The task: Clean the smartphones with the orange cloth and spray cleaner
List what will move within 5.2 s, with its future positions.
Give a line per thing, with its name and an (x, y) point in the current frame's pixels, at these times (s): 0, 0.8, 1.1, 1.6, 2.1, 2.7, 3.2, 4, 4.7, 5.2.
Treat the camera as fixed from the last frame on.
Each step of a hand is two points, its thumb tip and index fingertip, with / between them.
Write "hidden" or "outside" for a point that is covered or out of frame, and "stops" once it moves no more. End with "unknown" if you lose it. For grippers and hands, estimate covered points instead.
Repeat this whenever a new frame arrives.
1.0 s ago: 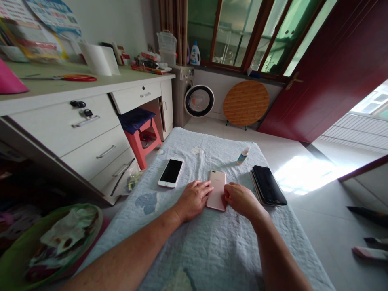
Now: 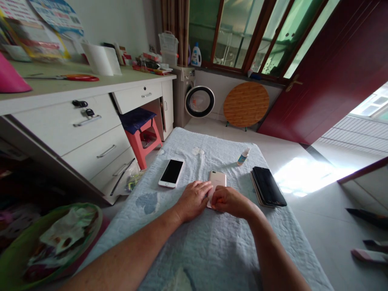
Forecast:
orange cloth: (214, 205) (224, 178) (224, 178) (225, 191) (222, 197) (221, 181) (220, 196) (223, 209) (220, 181) (221, 177)
right hand: (218, 206)/(215, 210) (225, 177)/(223, 179) (226, 177)/(224, 179) (228, 189)/(227, 193) (227, 206)/(223, 205) (223, 179)/(220, 183) (223, 198)/(218, 200) (228, 210)/(225, 213) (222, 179)/(220, 181) (223, 176)/(219, 180)

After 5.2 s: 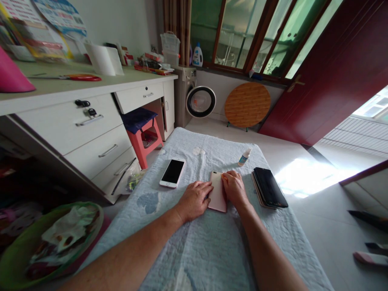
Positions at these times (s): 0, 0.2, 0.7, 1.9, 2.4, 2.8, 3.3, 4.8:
orange cloth: (222, 177) (219, 179) (215, 193) (214, 182) (217, 176) (214, 172) (215, 174) (210, 207)
left hand: (209, 200)/(215, 188) (210, 200)/(216, 189) (211, 199)/(216, 188) (210, 200)/(217, 187) (210, 200)/(215, 188) (210, 200)/(216, 187) (209, 200)/(216, 188) (214, 210)/(213, 182)
right hand: (224, 177)/(220, 180) (221, 178)/(216, 181) (222, 197)/(215, 204) (216, 184)/(211, 188) (218, 177)/(215, 182) (213, 179)/(212, 184) (215, 179)/(212, 181) (218, 207)/(205, 212)

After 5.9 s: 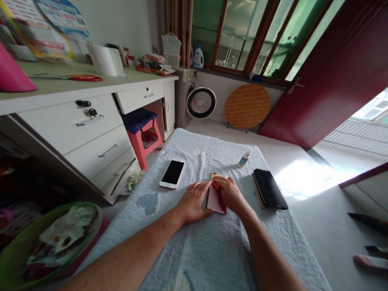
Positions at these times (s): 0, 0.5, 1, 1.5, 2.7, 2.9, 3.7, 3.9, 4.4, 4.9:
rose-gold smartphone with white front: (216, 196) (216, 196) (217, 187) (216, 196) (217, 197) (217, 197) (218, 193) stops
orange cloth: (215, 182) (216, 184) (214, 207) (213, 187) (215, 173) (214, 173) (225, 177) (225, 182) (226, 194) (225, 193)
left hand: (214, 213)/(215, 182) (211, 209)/(215, 182) (205, 197)/(212, 182) (207, 195)/(213, 182) (219, 214)/(219, 193) (219, 214)/(219, 192) (215, 214)/(216, 192) (215, 214)/(215, 191) (213, 210)/(215, 189) (214, 200)/(214, 187)
right hand: (219, 184)/(210, 184) (219, 187)/(211, 189) (217, 208)/(210, 212) (217, 187)/(209, 190) (218, 174)/(213, 176) (216, 173)/(212, 175) (227, 179)/(223, 181) (229, 186)/(223, 186) (229, 199)/(222, 198) (229, 199)/(221, 196)

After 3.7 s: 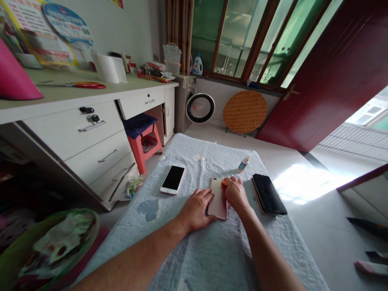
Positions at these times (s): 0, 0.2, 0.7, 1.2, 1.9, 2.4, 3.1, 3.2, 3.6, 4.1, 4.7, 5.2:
rose-gold smartphone with white front: (218, 199) (217, 199) (217, 198) (217, 198) (212, 196) (214, 191) (220, 200) (220, 201) (219, 201) (219, 198) (222, 194) (269, 188)
orange cloth: (225, 183) (226, 187) (227, 200) (226, 199) (228, 198) (237, 197) (251, 201) stops
left hand: (216, 220)/(216, 197) (216, 220)/(215, 196) (214, 216)/(216, 194) (214, 205)/(214, 192) (207, 199)/(208, 181) (210, 202)/(212, 182) (226, 220)/(226, 203) (219, 207)/(221, 198) (205, 197)/(211, 191) (205, 202)/(216, 195) (201, 193)/(207, 180) (204, 196)/(208, 182)
right hand: (227, 184)/(223, 186) (229, 191)/(223, 191) (229, 205)/(222, 204) (229, 205)/(222, 202) (227, 202)/(222, 198) (234, 198)/(233, 198) (229, 203)/(224, 192) (229, 202)/(224, 191) (231, 201)/(226, 193) (213, 204)/(223, 190) (221, 202)/(228, 182) (264, 191)/(277, 182)

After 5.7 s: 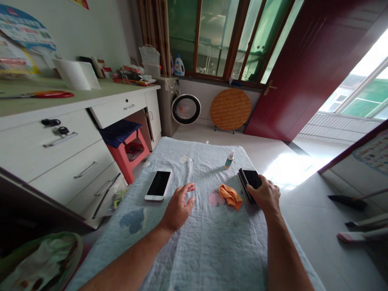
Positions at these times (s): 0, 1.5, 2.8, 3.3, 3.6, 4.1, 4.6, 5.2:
orange cloth: (230, 196) (223, 191) (222, 192) (222, 193) (223, 192) (224, 191) (215, 190) (208, 189)
white smartphone: (159, 184) (161, 181) (184, 187) (193, 194) (192, 197) (196, 201) (204, 197) (206, 199)
left hand: (191, 198)/(195, 185) (167, 185)/(159, 174) (186, 194)/(181, 178) (194, 201)/(191, 186) (196, 213)/(189, 186) (193, 219)/(199, 191) (204, 216)/(203, 193) (206, 217)/(206, 197)
right hand: (249, 184)/(259, 176) (222, 189)/(221, 185) (222, 191)/(220, 185) (220, 194)/(220, 184) (221, 196)/(224, 182) (223, 191)/(225, 188) (215, 189)/(215, 189) (210, 193)/(205, 191)

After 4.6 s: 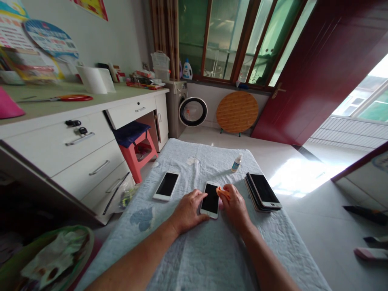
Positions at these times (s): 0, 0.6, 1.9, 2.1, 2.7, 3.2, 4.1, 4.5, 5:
orange cloth: (223, 193) (216, 192) (219, 191) (219, 190) (213, 189) (218, 190) (210, 183) (220, 185) (209, 185)
right hand: (222, 192)/(221, 192) (217, 196)/(211, 194) (220, 189)/(217, 193) (220, 189)/(216, 190) (214, 193)/(209, 190) (219, 191)/(217, 192) (210, 187)/(207, 190) (222, 187)/(218, 191) (209, 188)/(206, 190)

